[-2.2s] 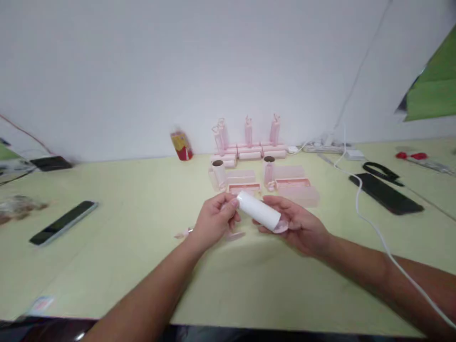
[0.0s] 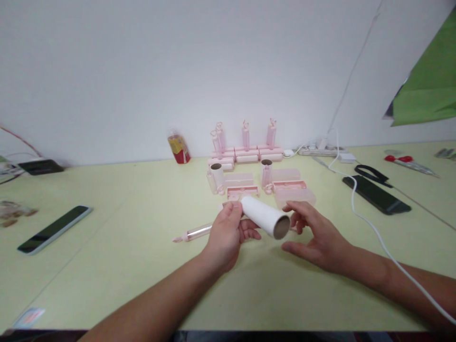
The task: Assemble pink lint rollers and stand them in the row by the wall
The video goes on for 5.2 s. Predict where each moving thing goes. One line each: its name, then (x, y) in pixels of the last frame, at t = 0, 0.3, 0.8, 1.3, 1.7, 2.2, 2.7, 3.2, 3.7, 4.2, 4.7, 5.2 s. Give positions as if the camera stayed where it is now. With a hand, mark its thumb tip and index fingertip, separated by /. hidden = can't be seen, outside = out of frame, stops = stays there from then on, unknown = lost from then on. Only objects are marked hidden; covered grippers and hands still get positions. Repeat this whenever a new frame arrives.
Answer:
white lint paper roll: (266, 217) (286, 221) (325, 175) (331, 181) stops
pink round end cap: hidden hidden (294, 222) (294, 222) (294, 222) (294, 222) (294, 222) (294, 219) (302, 216) (308, 217) (312, 217) (312, 217)
pink round end cap: hidden hidden hidden hidden (280, 228) (279, 228) (281, 231) (280, 225) (293, 221) stops
pink U-shaped roller frame: (224, 220) (224, 220) (224, 220) (224, 220) (224, 220) (224, 220) (224, 220) (224, 220) (224, 220) (225, 221) (268, 230) (283, 243)
clear pink tube handle: (199, 231) (199, 231) (199, 231) (199, 231) (199, 231) (199, 231) (199, 231) (199, 231) (199, 231) (223, 216) (260, 226) (282, 232)
left hand: (244, 203)/(247, 208) (262, 215)/(265, 222) (278, 256)/(280, 234) (278, 243)/(278, 226) (278, 243)/(279, 226) (277, 243)/(279, 226) (281, 236)/(278, 236) (276, 216)/(273, 222) (288, 216)/(286, 214) (219, 213)/(215, 216) (253, 236)/(255, 230) (273, 240)/(263, 233)
right hand: (287, 242)/(286, 207) (284, 231)/(287, 202) (321, 173)/(326, 159) (341, 194)/(351, 178) (358, 194)/(374, 178) (394, 182)/(400, 182) (342, 237)/(363, 244) (298, 223)/(297, 224) (305, 218)/(303, 220) (308, 213)/(308, 220) (275, 221)/(279, 231) (287, 227)/(269, 228)

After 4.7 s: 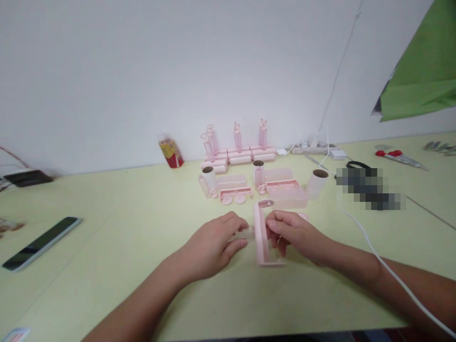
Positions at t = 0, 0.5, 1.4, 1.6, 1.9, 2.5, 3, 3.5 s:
pink U-shaped roller frame: (260, 234) (275, 247) (290, 197) (288, 206) (283, 211) (284, 209) (288, 209) (293, 208)
clear pink tube handle: (242, 235) (261, 241) (248, 228) (249, 228) (250, 230) (251, 232) (251, 228) (266, 231)
left hand: (244, 242)/(246, 235) (264, 244)/(255, 238) (261, 234)/(246, 236) (259, 235)/(247, 235) (258, 238)/(249, 236) (259, 240)/(250, 236) (255, 237)/(251, 225) (264, 241)/(262, 229)
right hand: (265, 225)/(270, 235) (276, 232)/(260, 233) (301, 199)/(303, 200) (294, 205)/(294, 205) (289, 209)/(291, 211) (292, 207)/(297, 211) (300, 201)/(299, 204) (278, 230)/(283, 233)

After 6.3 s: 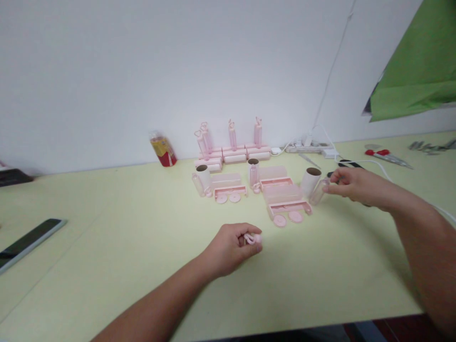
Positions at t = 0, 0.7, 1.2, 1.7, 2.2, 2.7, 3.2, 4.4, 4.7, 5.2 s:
white lint paper roll: (310, 181) (310, 181) (310, 181) (310, 181) (310, 181) (310, 181) (310, 182) (297, 207) (265, 245) (255, 231)
pink handle cap with loop: (252, 239) (275, 257) (333, 209) (332, 209) stops
left hand: (260, 249)/(260, 239) (278, 271)/(271, 264) (269, 255)/(269, 251) (266, 253)/(265, 250) (264, 252)/(264, 251) (265, 252)/(264, 251) (265, 253)/(264, 251) (263, 247)/(261, 219) (270, 258)/(267, 228) (263, 244)/(259, 224)
right hand: (320, 190)/(332, 187) (278, 268)/(283, 269) (332, 212)/(345, 210) unknown

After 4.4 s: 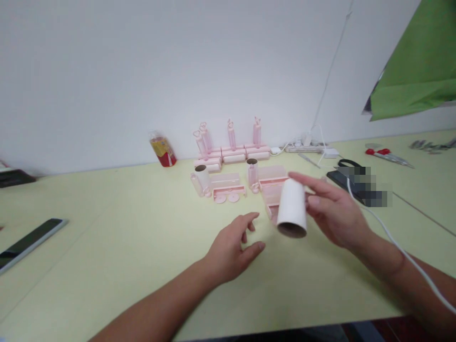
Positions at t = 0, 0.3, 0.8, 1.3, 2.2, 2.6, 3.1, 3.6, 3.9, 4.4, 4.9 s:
white lint paper roll: (292, 207) (260, 245) (251, 231) (255, 231) (262, 242) (262, 242) (261, 239) (260, 239) (261, 238) (257, 232) (251, 234)
pink round end cap: hidden hidden (277, 223) (286, 210) (272, 224) (271, 226) (271, 223) (270, 222) (270, 220) (262, 215) (250, 213)
left hand: (261, 247)/(258, 219) (266, 258)/(264, 228) (260, 244)/(257, 224) (262, 251)/(249, 208) (267, 266)/(263, 224) (267, 265)/(264, 224) (268, 261)/(262, 223) (267, 260)/(261, 222) (266, 259)/(260, 221) (262, 251)/(251, 210) (260, 246)/(248, 215)
right hand: (295, 207)/(281, 188) (278, 228)/(263, 218) (279, 226)/(281, 225) (286, 215)/(278, 206) (279, 237)/(284, 233) (279, 238)/(281, 232) (282, 238)/(274, 219) (281, 243)/(267, 222) (286, 234)/(277, 204) (291, 223)/(284, 203) (295, 224)/(300, 225)

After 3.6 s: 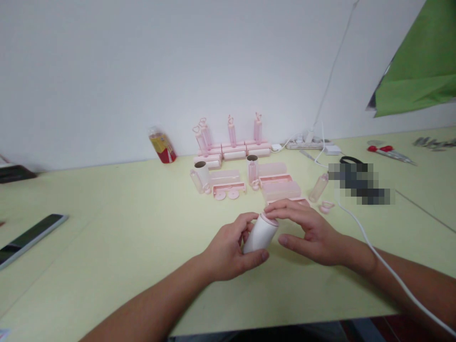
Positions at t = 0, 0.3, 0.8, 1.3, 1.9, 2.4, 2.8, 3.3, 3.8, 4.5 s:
white lint paper roll: (259, 236) (260, 235) (256, 229) (251, 230) (251, 226) (249, 218) (256, 211) (261, 218) (260, 219) (248, 206)
pink round end cap: hidden hidden hidden (295, 218) (291, 224) (281, 217) (280, 208) (282, 208) (279, 209) (257, 189)
pink round end cap: (269, 219) (269, 217) (262, 211) (249, 209) hidden hidden hidden hidden hidden hidden
pink U-shaped roller frame: (289, 201) (289, 201) (289, 201) (289, 201) (289, 201) (289, 201) hidden hidden hidden (275, 205)
left hand: (266, 256)/(261, 219) (265, 255)/(259, 218) (261, 248)/(250, 207) (259, 243)/(247, 212) (242, 216)/(230, 212) (237, 211)/(236, 208) (240, 207)/(241, 214) (250, 224)/(250, 224) (260, 238)/(255, 225) (251, 224)/(252, 211)
right hand: (280, 241)/(267, 219) (285, 232)/(277, 201) (290, 221)/(284, 201) (295, 221)/(300, 222) (293, 225)/(296, 228) (285, 225)/(298, 229) (283, 220)/(292, 222) (283, 221)/(290, 221) (297, 220)/(303, 197) (284, 216)/(274, 207)

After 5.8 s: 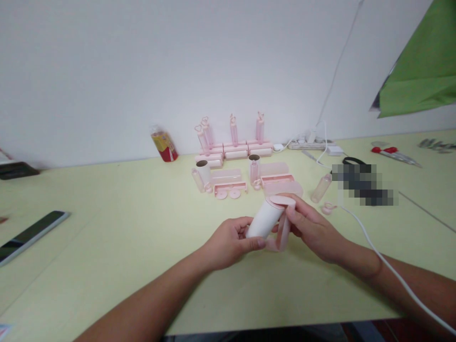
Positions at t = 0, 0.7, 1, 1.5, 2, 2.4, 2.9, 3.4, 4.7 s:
white lint paper roll: (264, 220) (259, 211) (261, 208) (264, 212) (258, 258) (257, 242) (257, 238) (262, 238) (263, 237)
pink round end cap: (276, 203) (260, 185) hidden hidden hidden hidden hidden hidden hidden
pink round end cap: hidden hidden hidden hidden (263, 268) (262, 248) (262, 244) (267, 243) (270, 243)
pink U-shaped roller frame: (284, 226) (278, 207) (279, 207) (279, 214) (273, 245) (270, 228) stops
left hand: (268, 244)/(268, 231) (257, 223)/(261, 224) (257, 221)/(249, 200) (262, 245)/(258, 201) (273, 289)/(280, 236) (268, 258)/(268, 229) (269, 251)/(265, 227) (276, 258)/(267, 229) (288, 269)/(263, 227)
right hand: (287, 209)/(274, 204) (274, 225)/(266, 204) (268, 230)/(264, 215) (273, 241)/(265, 226) (274, 270)/(256, 258) (267, 232)/(252, 221) (268, 232)/(253, 216) (274, 240)/(252, 219) (274, 236)/(254, 217)

